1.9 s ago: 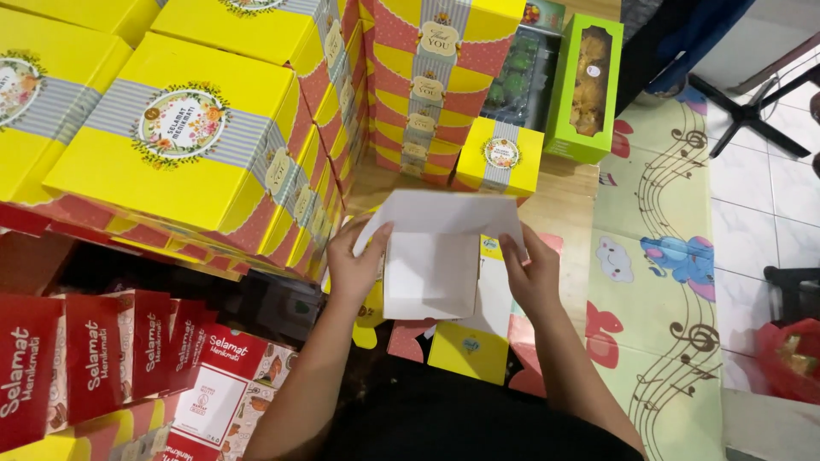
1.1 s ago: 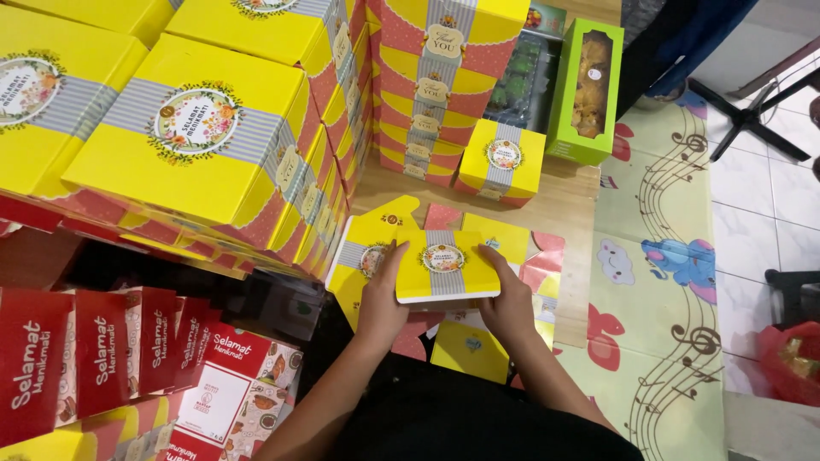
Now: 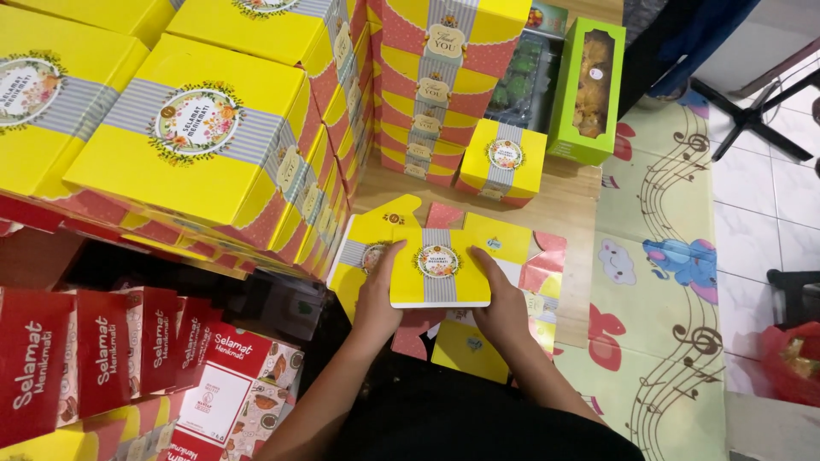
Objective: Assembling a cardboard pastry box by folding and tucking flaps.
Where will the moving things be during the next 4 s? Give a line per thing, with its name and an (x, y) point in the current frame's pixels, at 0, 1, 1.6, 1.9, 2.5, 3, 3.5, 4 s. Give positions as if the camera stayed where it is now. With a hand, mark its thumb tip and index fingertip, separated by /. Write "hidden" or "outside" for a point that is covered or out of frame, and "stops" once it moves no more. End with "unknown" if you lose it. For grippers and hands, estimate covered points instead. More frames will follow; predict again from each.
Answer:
small yellow pastry box: (439, 269) (443, 263) (445, 266) (447, 259) (450, 237) (445, 244) (446, 245) (444, 235)
left hand: (405, 294)/(406, 240) (408, 290)/(400, 233) (418, 289)/(403, 232) (411, 286)/(404, 230) (406, 262)/(408, 210) (409, 276)/(407, 221) (409, 273)/(405, 250) (409, 273)/(410, 259)
right hand: (475, 294)/(473, 247) (476, 289)/(476, 240) (472, 293)/(478, 242) (479, 284)/(481, 235) (480, 262)/(485, 217) (483, 284)/(484, 229) (486, 278)/(487, 253) (493, 269)/(488, 256)

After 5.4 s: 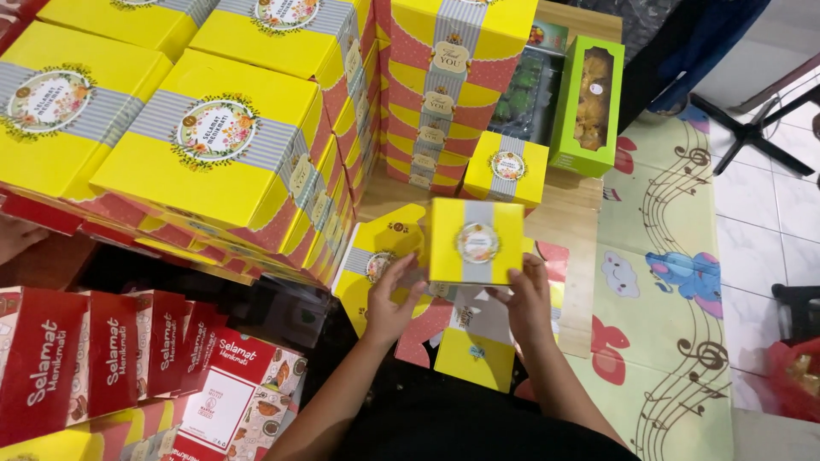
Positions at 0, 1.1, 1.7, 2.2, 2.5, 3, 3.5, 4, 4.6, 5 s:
small yellow pastry box: (475, 243) (519, 157) stops
flat yellow and pink box blank: (451, 298) (451, 298) (451, 298) (451, 298) (451, 298) (451, 298) (451, 298) (451, 298) (471, 297) (493, 290)
left hand: (424, 283)/(415, 257) (433, 289)/(434, 274) (433, 290)/(434, 273) (433, 291)/(434, 273) (433, 290)/(434, 274) (441, 336)/(437, 300) (418, 366)/(436, 334) (427, 359)/(430, 352) (431, 355)/(442, 350) (459, 298)/(462, 291)
right hand: (510, 268)/(518, 258) (550, 175)/(558, 161) (521, 190)/(545, 165) (523, 191)/(545, 175) (525, 189)/(542, 174) (513, 273)/(538, 245) (528, 336)/(542, 308) (541, 358)/(536, 329) (542, 354)/(540, 321) (640, 335)/(571, 306)

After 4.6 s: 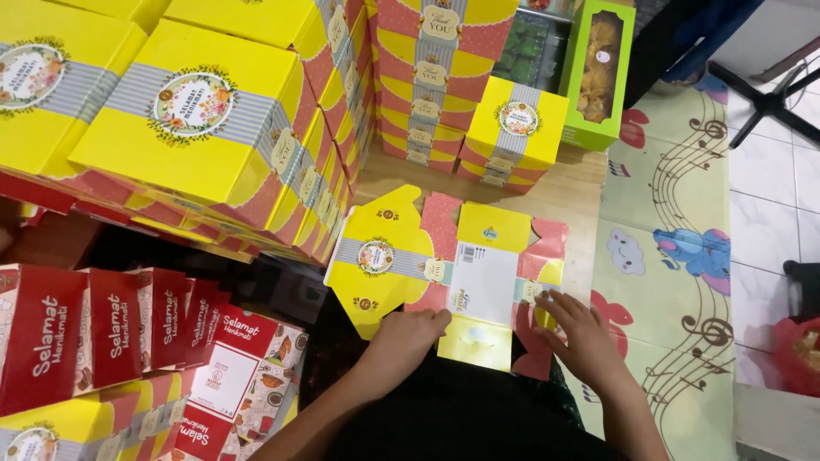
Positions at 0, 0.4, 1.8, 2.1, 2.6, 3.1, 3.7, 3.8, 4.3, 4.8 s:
flat yellow and pink box blank: (448, 275) (463, 267) (448, 279) (443, 273) stops
left hand: (427, 333)/(438, 327) (450, 277)/(452, 270) (344, 284)/(340, 264) (373, 271)/(369, 236) (377, 270)/(368, 242) (416, 243)/(387, 202) (421, 337)/(406, 272) (408, 355)/(404, 281) (398, 295)/(387, 292) (457, 289)/(444, 251)
right hand: (537, 331)/(537, 298) (632, 312)/(566, 283) (539, 285)/(551, 263) (522, 269)/(507, 246) (499, 271)/(501, 245) (498, 272)/(501, 246) (484, 272)/(500, 246) (482, 284)/(499, 245) (513, 342)/(499, 291) (500, 283)/(494, 256)

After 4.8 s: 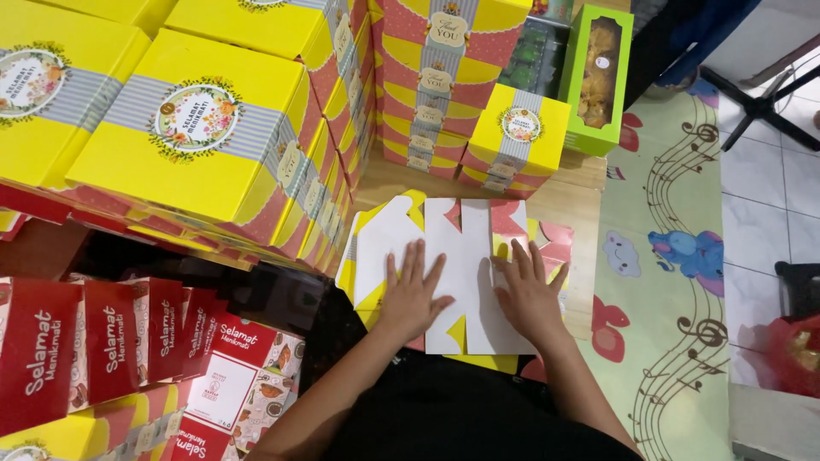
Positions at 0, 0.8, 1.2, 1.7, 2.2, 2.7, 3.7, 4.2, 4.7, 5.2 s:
left hand: (457, 295)/(444, 256) (462, 290)/(472, 267) (442, 248)/(417, 212) (427, 227)/(398, 197) (400, 248)/(406, 229) (442, 239)/(436, 208) (443, 250)/(460, 231) stops
right hand: (499, 288)/(494, 261) (497, 272)/(491, 244) (457, 294)/(474, 249) (457, 290)/(475, 248) (458, 289)/(475, 249) (459, 290)/(474, 248) (508, 238)/(523, 211) (530, 247)/(524, 231) (545, 217)/(533, 225) (564, 207)/(543, 197)

